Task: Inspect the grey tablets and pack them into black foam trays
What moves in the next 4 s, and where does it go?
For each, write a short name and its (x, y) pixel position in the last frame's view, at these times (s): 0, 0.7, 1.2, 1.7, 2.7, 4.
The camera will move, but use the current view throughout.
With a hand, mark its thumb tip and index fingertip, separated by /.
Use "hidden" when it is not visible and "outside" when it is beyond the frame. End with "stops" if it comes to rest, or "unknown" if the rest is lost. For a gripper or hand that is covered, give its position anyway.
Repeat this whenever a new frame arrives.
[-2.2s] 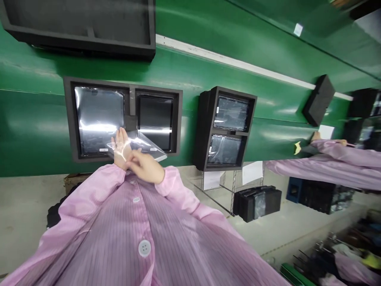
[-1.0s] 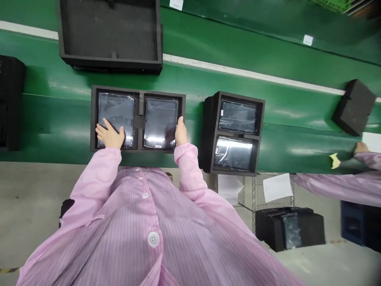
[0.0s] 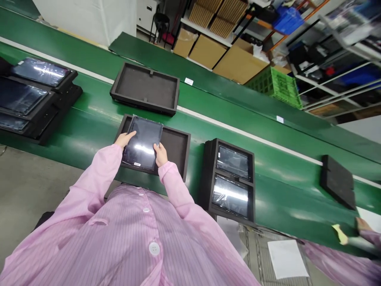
grey tablet: (143, 144) (139, 134) (143, 152) (139, 148) (138, 146) (142, 141)
grey tablet: (138, 140) (139, 138) (145, 150) (143, 147) (141, 144) (146, 140)
left hand: (136, 132)/(134, 135) (133, 138)/(122, 133) (133, 127)/(142, 130) (135, 122)/(146, 126) (130, 120)/(141, 122) (135, 109)/(141, 116)
right hand: (153, 142)/(153, 142) (148, 138)/(152, 134) (130, 171)/(142, 155) (141, 161)/(141, 155) (144, 155)/(144, 159) (138, 170)/(143, 153)

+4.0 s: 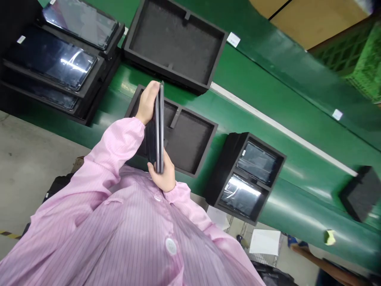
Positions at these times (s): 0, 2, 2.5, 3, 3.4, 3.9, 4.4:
grey tablet: (156, 128) (164, 128) (162, 128) (165, 142) (167, 143) (167, 140) (169, 139)
grey tablet: (162, 128) (170, 127) (178, 130) (171, 142) (173, 143) (173, 141) (175, 139)
right hand: (148, 164)/(156, 144) (167, 152)/(163, 145) (162, 154)/(164, 154) (150, 166)/(164, 140) (166, 177)/(171, 142) (171, 164)/(170, 140) (167, 165)/(173, 139)

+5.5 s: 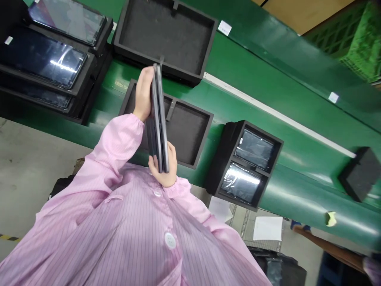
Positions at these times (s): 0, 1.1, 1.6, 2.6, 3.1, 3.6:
grey tablet: (157, 119) (155, 122) (158, 122) (157, 135) (159, 141) (154, 141)
grey tablet: (163, 119) (160, 121) (164, 120) (162, 136) (163, 142) (158, 143)
left hand: (152, 64)/(158, 76) (156, 75)/(159, 90) (163, 78)/(159, 91) (166, 125)/(171, 101) (167, 133)/(171, 106) (161, 128)/(168, 109)
right hand: (152, 158)/(157, 140) (156, 154)/(156, 137) (161, 154)/(158, 139) (165, 129)/(166, 110) (166, 128)/(169, 110) (168, 125)/(167, 115)

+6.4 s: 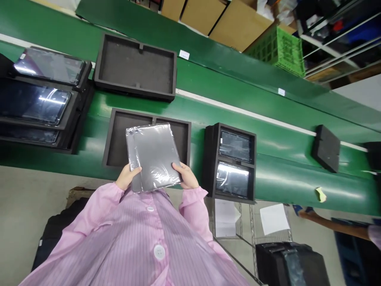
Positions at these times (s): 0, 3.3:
grey tablet: (133, 159) (142, 150)
grey tablet: (157, 156) (169, 143)
left hand: (141, 166)/(140, 165) (131, 165)/(134, 158)
right hand: (172, 163)/(171, 164) (155, 155)/(155, 152)

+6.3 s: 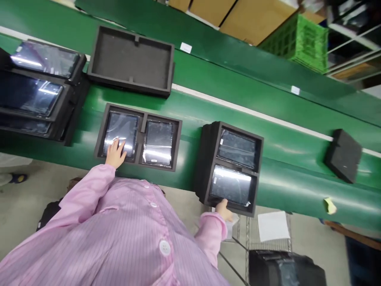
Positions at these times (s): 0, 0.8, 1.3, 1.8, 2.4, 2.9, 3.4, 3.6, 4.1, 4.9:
clear plastic screen film: (121, 136) (121, 136) (121, 136) (121, 136) (121, 136) (121, 136) (121, 136) (121, 136) (120, 141) (76, 140)
left hand: (125, 152)/(124, 143) (109, 167)/(111, 158) (111, 163)/(114, 155) (107, 159)/(107, 151) (111, 158)/(114, 150) (104, 154)/(108, 151) (106, 153)/(111, 150) (105, 152)/(110, 152) (102, 149)/(104, 149) (106, 164)/(112, 154)
right hand: (222, 194)/(231, 195) (126, 120)/(129, 114) (127, 123)/(129, 118) (130, 123)/(129, 116) (131, 115)/(135, 115) (131, 116)/(136, 117) (132, 117)/(137, 116) (133, 118)/(139, 116) (132, 140)/(134, 140) (93, 158)/(86, 160)

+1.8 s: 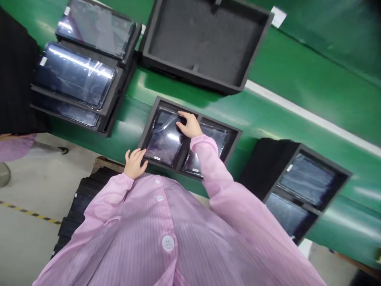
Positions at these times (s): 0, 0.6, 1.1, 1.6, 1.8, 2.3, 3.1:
clear plastic screen film: (165, 137) (165, 137) (165, 137) (165, 137) (165, 137) (164, 145) (122, 140)
left hand: (146, 160)/(147, 150) (152, 161)/(155, 151) (145, 155)/(148, 150) (146, 153)/(151, 150) (146, 152)/(149, 152) (144, 149)/(146, 150) (144, 164)/(150, 153)
right hand: (177, 122)/(177, 113) (181, 113)/(184, 112) (180, 114)/(183, 114) (179, 114)/(183, 113) (180, 116)/(186, 113) (179, 146)/(180, 145) (138, 162)/(132, 164)

